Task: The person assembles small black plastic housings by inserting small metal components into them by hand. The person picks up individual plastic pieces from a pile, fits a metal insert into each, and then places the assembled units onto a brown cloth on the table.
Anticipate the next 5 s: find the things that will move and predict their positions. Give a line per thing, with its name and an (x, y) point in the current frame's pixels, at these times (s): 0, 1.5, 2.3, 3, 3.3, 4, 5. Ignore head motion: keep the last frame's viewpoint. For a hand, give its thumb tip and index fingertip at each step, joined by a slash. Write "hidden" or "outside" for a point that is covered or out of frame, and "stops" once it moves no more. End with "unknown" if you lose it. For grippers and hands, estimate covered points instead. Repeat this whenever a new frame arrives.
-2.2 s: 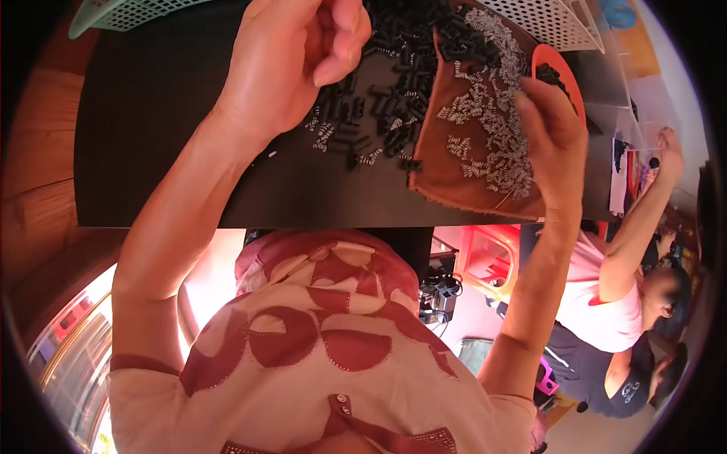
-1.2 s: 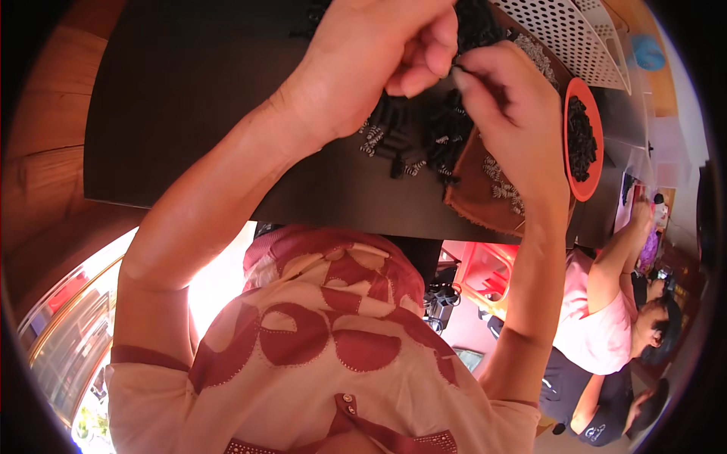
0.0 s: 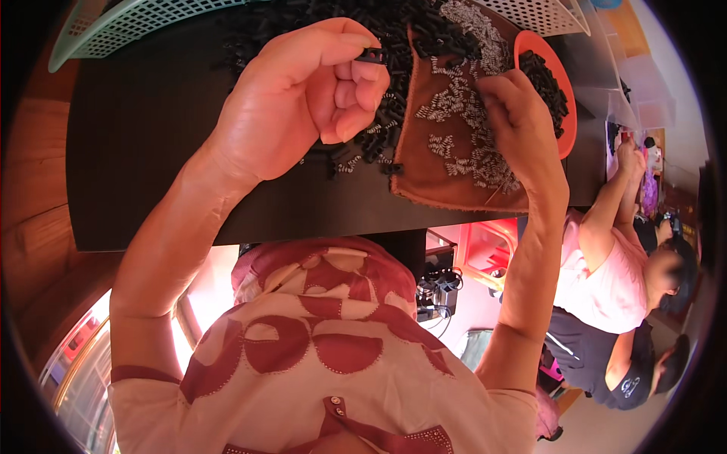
black plastic housing: (369, 56) (413, 110) (396, 62) hidden hidden (352, 20) (398, 84)
black plastic plunger: hidden hidden hidden hidden (377, 129) (386, 92) (417, 91)
left hand: (348, 27)/(359, 60) (399, 85)/(403, 109) (375, 57)/(388, 90) (336, 9)/(354, 48) outside/(337, 36) outside/(342, 28) (383, 55)/(392, 90)
right hand: (494, 92)/(489, 81) (431, 127)/(442, 133) (419, 63)/(419, 76) (406, 89)/(404, 93) (394, 132)/(379, 118) (394, 102)/(399, 92) (428, 103)/(433, 91)

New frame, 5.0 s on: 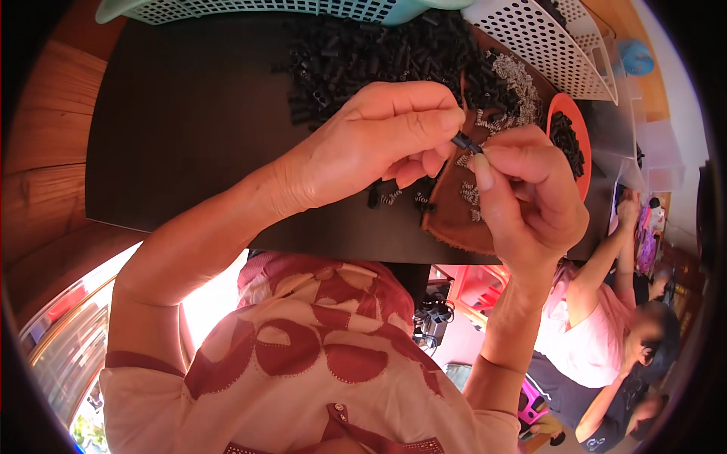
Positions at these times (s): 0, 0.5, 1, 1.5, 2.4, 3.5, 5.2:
black plastic housing: (461, 140) (463, 154) (461, 162) (465, 167) (470, 182) hidden hidden
black plastic plunger: (476, 150) (473, 161) (472, 170) (471, 179) hidden hidden hidden
left hand: (457, 112)/(452, 142) (459, 124)/(449, 152) (463, 138)/(453, 169) (467, 130)/(465, 164) (477, 148)/(461, 177) (434, 53)/(428, 128) (473, 102)/(457, 132)
right hand: (481, 161)/(491, 155) (477, 174)/(486, 170) (464, 185)/(474, 177) (455, 187)/(477, 181) (457, 195)/(488, 166) (568, 152)/(574, 148) (462, 126)/(470, 114)

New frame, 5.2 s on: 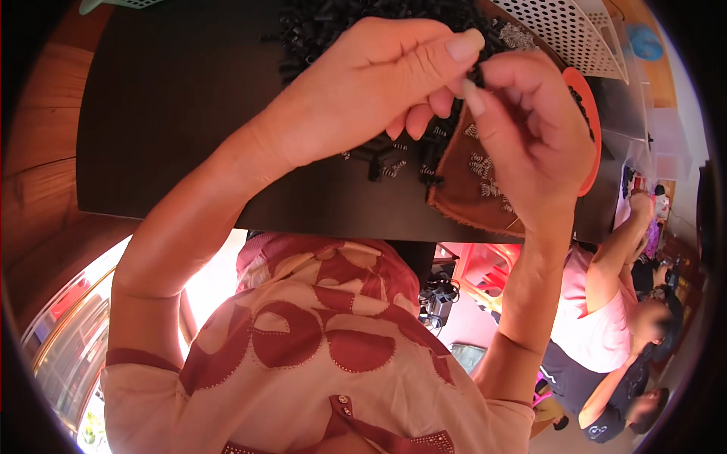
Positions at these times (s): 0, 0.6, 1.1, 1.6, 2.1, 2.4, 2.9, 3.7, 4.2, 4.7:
black plastic housing: (474, 75) hidden hidden (444, 40) (442, 48) (439, 46) (439, 54) (449, 40) (451, 47) (441, 43)
left hand: (486, 57)/(468, 94) outside/(431, 18) outside/(430, 36) (430, 2)/(435, 45) (428, 17)/(434, 56) (420, 14)/(424, 55) (421, 15)/(427, 56) (426, 32)/(442, 77) (440, 7)/(448, 51) (420, 16)/(435, 59)
right hand: (472, 88)/(481, 74) (477, 86)/(475, 74) (503, 87)/(501, 76) (519, 132)/(514, 120) (509, 121)/(504, 110) (524, 122)/(519, 113) (497, 138)/(500, 130) (470, 57)/(469, 48) (469, 34)/(478, 38) (459, 54)/(459, 31)

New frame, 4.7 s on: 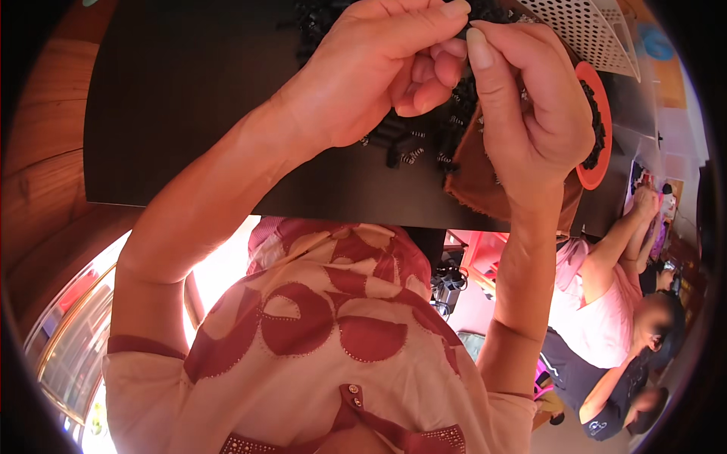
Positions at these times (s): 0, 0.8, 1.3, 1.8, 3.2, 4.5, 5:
black plastic housing: (465, 31) hidden hidden (475, 82) (476, 97) (486, 139) (494, 106)
black plastic plunger: hidden hidden (480, 79) (492, 97) (486, 105) hidden (505, 125)
left hand: (444, 6)/(458, 46) outside/(411, 4) outside/(430, 25) (470, 51)/(459, 81) (492, 58)/(469, 104) (498, 98)/(471, 135) (495, 72)/(486, 106)
right hand: (481, 42)/(482, 21) (460, 73)/(466, 71) (480, 97)/(486, 85) (494, 112)/(498, 90) (481, 107)/(496, 99) (476, 147)/(503, 120) (492, 126)/(516, 115)

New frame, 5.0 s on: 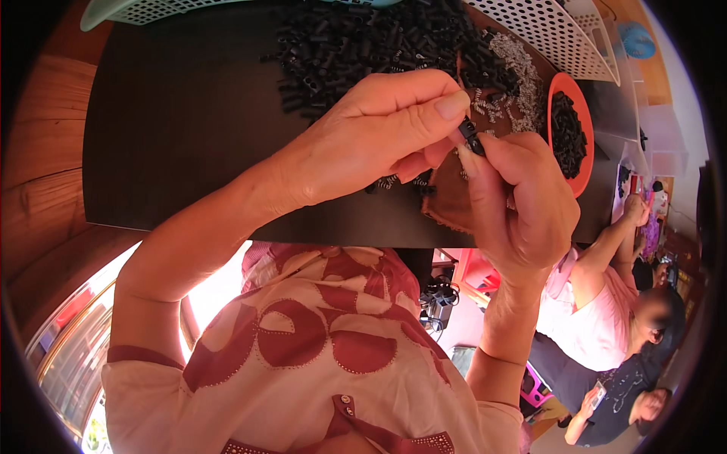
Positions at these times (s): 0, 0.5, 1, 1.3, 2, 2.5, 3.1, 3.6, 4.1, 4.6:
black plastic housing: (467, 129) (468, 141) (467, 159) (462, 171) (563, 116) hidden hidden hidden hidden hidden
black plastic housing: hidden hidden hidden hidden hidden hidden (449, 81) (469, 78) (452, 75) (454, 74)
left hand: (466, 98)/(461, 129) (469, 110)/(464, 144) (482, 122)/(440, 154) (477, 136)/(439, 164) (371, 2)/(389, 53) outside/(393, 45) (409, 17)/(422, 63) (423, 28)/(432, 78) (441, 42)/(446, 95) (452, 69)/(447, 116)
right hand: (466, 147)/(487, 136) (466, 154)/(479, 143) (440, 160)/(468, 135) (442, 175)/(471, 155) (558, 120)/(564, 107) (462, 84)/(469, 74) (454, 84)/(461, 79) (481, 70)/(473, 59) (469, 75)/(465, 60) (454, 97)/(455, 99)

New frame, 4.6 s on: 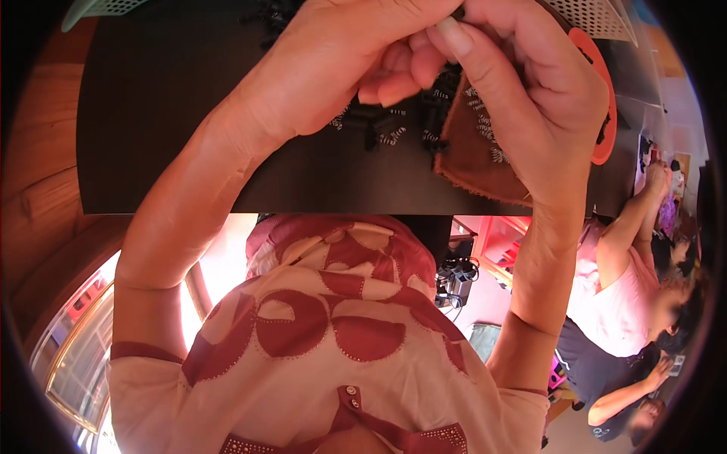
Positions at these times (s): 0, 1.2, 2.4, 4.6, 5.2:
black plastic housing: (458, 14) (446, 10) hidden (476, 60) (468, 69)
left hand: (455, 7)/(455, 67) outside/(422, 26) outside (470, 3)/(451, 73) (478, 19)/(444, 78)
right hand: (461, 41)/(462, 43) (481, 31)/(476, 15) outside (480, 83)/(502, 78) (471, 79)/(501, 78)

